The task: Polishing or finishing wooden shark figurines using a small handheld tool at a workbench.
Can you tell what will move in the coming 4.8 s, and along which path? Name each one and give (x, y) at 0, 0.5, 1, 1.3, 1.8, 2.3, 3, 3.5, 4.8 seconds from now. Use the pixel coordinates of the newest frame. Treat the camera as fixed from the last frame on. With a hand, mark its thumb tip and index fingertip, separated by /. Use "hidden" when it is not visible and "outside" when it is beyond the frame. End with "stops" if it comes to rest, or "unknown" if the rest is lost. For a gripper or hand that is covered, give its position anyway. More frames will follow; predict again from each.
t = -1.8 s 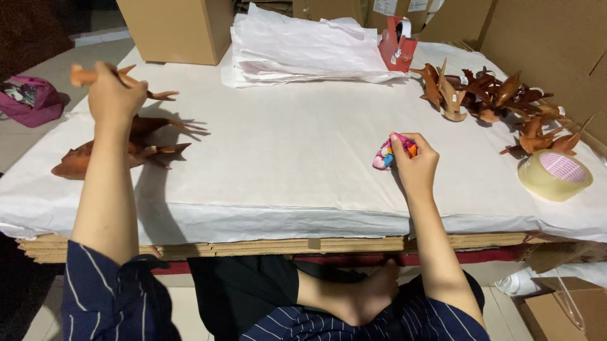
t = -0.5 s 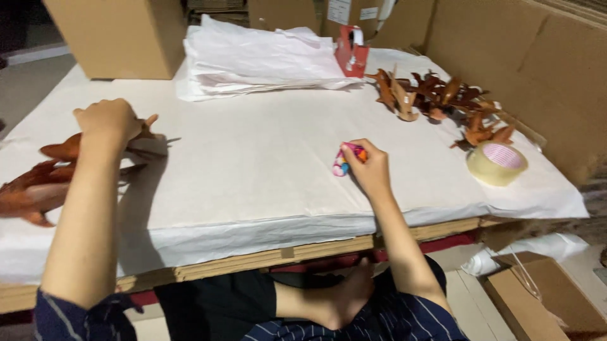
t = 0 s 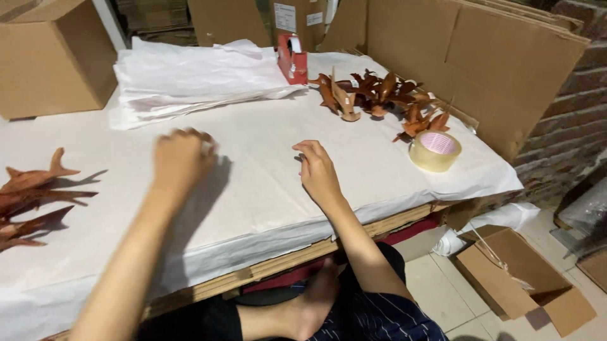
multicolored polishing cloth: hidden hidden hidden hidden hidden (317, 139) (269, 114) (246, 142) (263, 143)
light tan wooden hammerhead shark: (344, 100) (344, 100) (340, 106) (281, 122) (186, 155) (221, 139) (242, 148) (243, 154) (247, 151)
orange wooden hammerhead shark: (326, 93) (326, 93) (317, 96) (254, 125) (236, 130) (292, 118) (349, 120) stops
left hand: (213, 149)/(210, 145) (254, 167)/(251, 163) (256, 168)/(251, 165) (271, 145)/(280, 150) (172, 148)/(185, 152) (221, 135)/(214, 133) (244, 162)/(227, 147) (239, 168)/(227, 159) (238, 164)/(232, 143)
right hand: (308, 159)/(294, 150) (328, 130)/(347, 107) (335, 105)/(340, 104) (294, 109)/(297, 113) (230, 141)/(232, 118) (287, 120)/(291, 106) (296, 99)/(280, 102) (265, 150)/(240, 138) (273, 148)/(259, 141)

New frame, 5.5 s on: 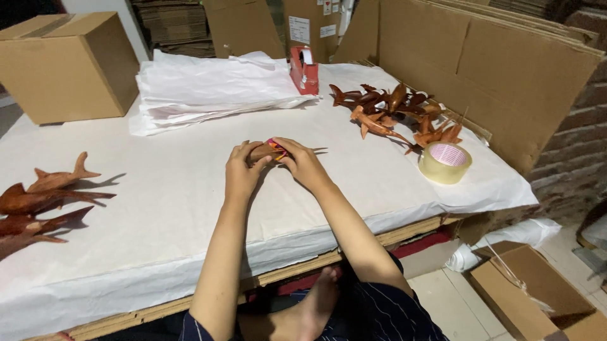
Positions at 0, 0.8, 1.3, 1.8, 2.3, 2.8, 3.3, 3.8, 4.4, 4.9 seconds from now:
multicolored polishing cloth: (277, 149) (285, 154) (284, 155) (285, 153) (295, 155) (272, 163) (320, 135) (305, 135) (267, 154) (271, 151)
light tan wooden hammerhead shark: (267, 151) (266, 152) (266, 151) (268, 150) (263, 146) (236, 139) (241, 142) (269, 152) (265, 148) (268, 164)
left hand: (271, 157)/(261, 142) (269, 157)/(258, 144) (271, 158)/(262, 144) (273, 157)/(265, 142) (262, 148)/(243, 131) (246, 138)/(237, 140) (235, 134)/(242, 139) (260, 138)/(272, 138) (263, 141)/(267, 138) (268, 152)/(271, 147)
right hand: (279, 159)/(272, 140) (289, 156)/(279, 141) (279, 161)/(274, 141) (285, 158)/(277, 139) (299, 158)/(292, 150) (276, 164)/(266, 153) (322, 133)/(323, 113) (304, 134)/(310, 120) (264, 159)/(260, 151) (274, 151)/(268, 144)

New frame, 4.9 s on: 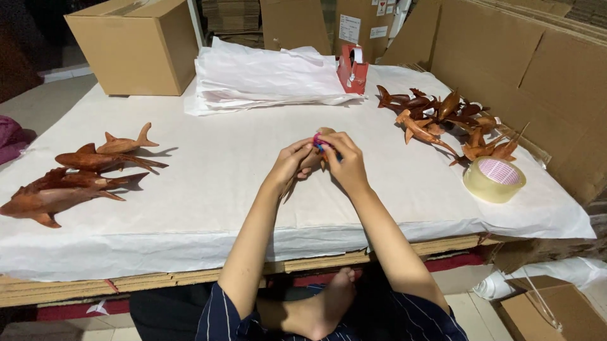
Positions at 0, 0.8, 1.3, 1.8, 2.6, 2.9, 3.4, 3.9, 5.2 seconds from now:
multicolored polishing cloth: (319, 144) (323, 159) (325, 169) (335, 164) (352, 136) (341, 135) (328, 139) (324, 145) (340, 144)
light tan wooden hammerhead shark: (311, 156) (311, 133) (316, 134) (324, 129) (305, 120) (310, 131) (312, 141) (313, 145) (330, 124)
left hand: (313, 145)/(316, 140) (316, 138)/(307, 120) (323, 149)/(306, 115) (322, 151)/(318, 125) (302, 131)/(309, 129) (308, 133)/(312, 136) (314, 140)/(314, 145) (317, 145)/(312, 152) (329, 152)/(316, 123)
right hand: (321, 144)/(317, 136) (324, 139)/(327, 129) (326, 143)/(323, 146) (334, 134)/(329, 147) (359, 130)/(369, 113) (346, 132)/(359, 113) (321, 144)/(326, 125) (326, 154)/(325, 141) (337, 132)/(339, 149)

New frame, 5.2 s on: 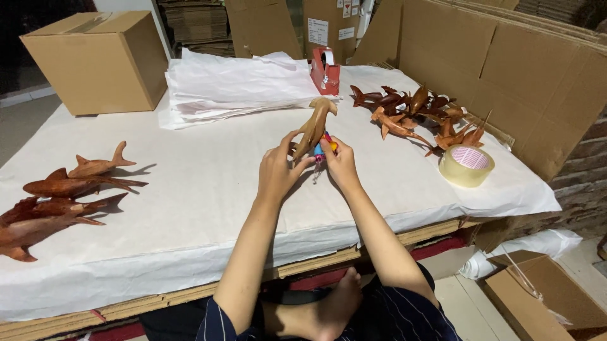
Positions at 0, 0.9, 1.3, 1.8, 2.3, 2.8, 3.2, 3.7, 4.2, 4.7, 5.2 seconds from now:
multicolored polishing cloth: (323, 149) (318, 142) (316, 144) (326, 141) (340, 140) (324, 140) (311, 146) (307, 152) (316, 147) (330, 140) (337, 139)
light tan wooden hammerhead shark: (312, 131) (289, 134) (296, 140) (305, 141) (316, 146) (308, 146) (300, 138) (295, 139) (298, 140) (306, 141) (311, 141)
left hand: (314, 158)/(298, 131) (286, 151)/(278, 132) (297, 153)/(288, 138) (297, 158)/(295, 140) (314, 159)/(307, 144) (313, 154)/(300, 144) (304, 150)/(290, 141) (297, 149)/(284, 142) (303, 149)/(292, 141) (310, 157)/(297, 141) (315, 155)/(301, 139)
right hand: (319, 137)/(323, 154) (320, 139)/(318, 137) (310, 145)/(310, 127) (326, 137)/(325, 122) (343, 135)/(346, 122) (325, 139)/(322, 126) (313, 151)/(305, 142) (306, 152)/(300, 146) (311, 143)/(311, 133) (328, 132)/(335, 128) (334, 130)/(340, 128)

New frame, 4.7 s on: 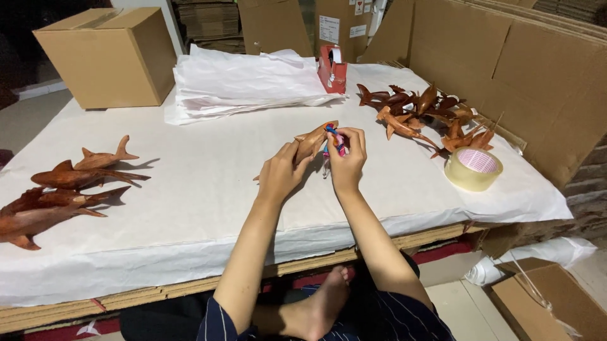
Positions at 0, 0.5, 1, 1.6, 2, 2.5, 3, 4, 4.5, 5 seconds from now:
multicolored polishing cloth: (333, 142) (340, 142) (351, 139) (344, 146) (343, 143) (335, 141) (341, 140) (344, 143) (335, 147) (338, 132)
left hand: (312, 159)/(299, 143) (317, 157)/(303, 141) (313, 155)/(306, 138) (311, 154)/(311, 136) (321, 153)/(308, 134) (309, 146)/(295, 133) (319, 151)/(304, 139) (317, 154)/(308, 138) (310, 154)/(302, 134) (311, 156)/(306, 139)
right hand: (331, 134)/(338, 130) (337, 133)/(343, 130) (355, 130)/(356, 122) (342, 132)/(340, 133) (339, 134)/(337, 131) (329, 137)/(330, 124) (331, 138)/(337, 126) (349, 128)/(347, 123) (332, 132)/(327, 143) (336, 128)/(332, 123)

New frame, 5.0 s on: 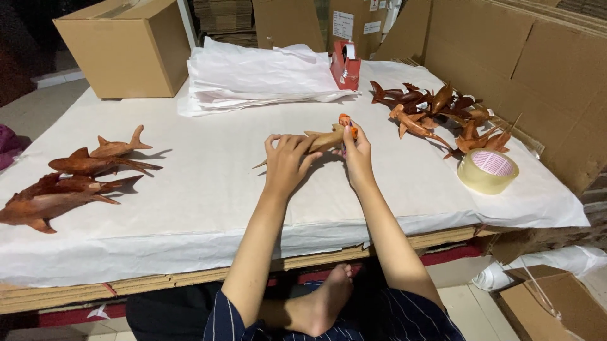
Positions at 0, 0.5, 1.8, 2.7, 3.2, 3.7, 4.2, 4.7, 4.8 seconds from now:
multicolored polishing cloth: (348, 130) (380, 134) (314, 159) (321, 158) (327, 157) (330, 154) (317, 162) (326, 157) (327, 162)
light tan wooden hammerhead shark: (321, 141) (344, 123) (290, 132) (288, 129) (300, 134) (303, 136) (285, 130) (295, 131) (298, 133)
left hand: (320, 154)/(315, 136) (326, 152)/(307, 135) (295, 125)/(272, 119) (296, 125)/(273, 112) (310, 135)/(289, 116) (305, 134)/(290, 120) (289, 128)/(266, 116) (307, 139)/(282, 118) (310, 142)/(287, 118)
right hand: (347, 126)/(342, 120) (373, 124)/(373, 123) (310, 160)/(309, 151) (319, 152)/(313, 146) (324, 148)/(324, 152) (332, 138)/(325, 143) (316, 150)/(308, 151) (319, 148)/(318, 139) (317, 153)/(316, 143)

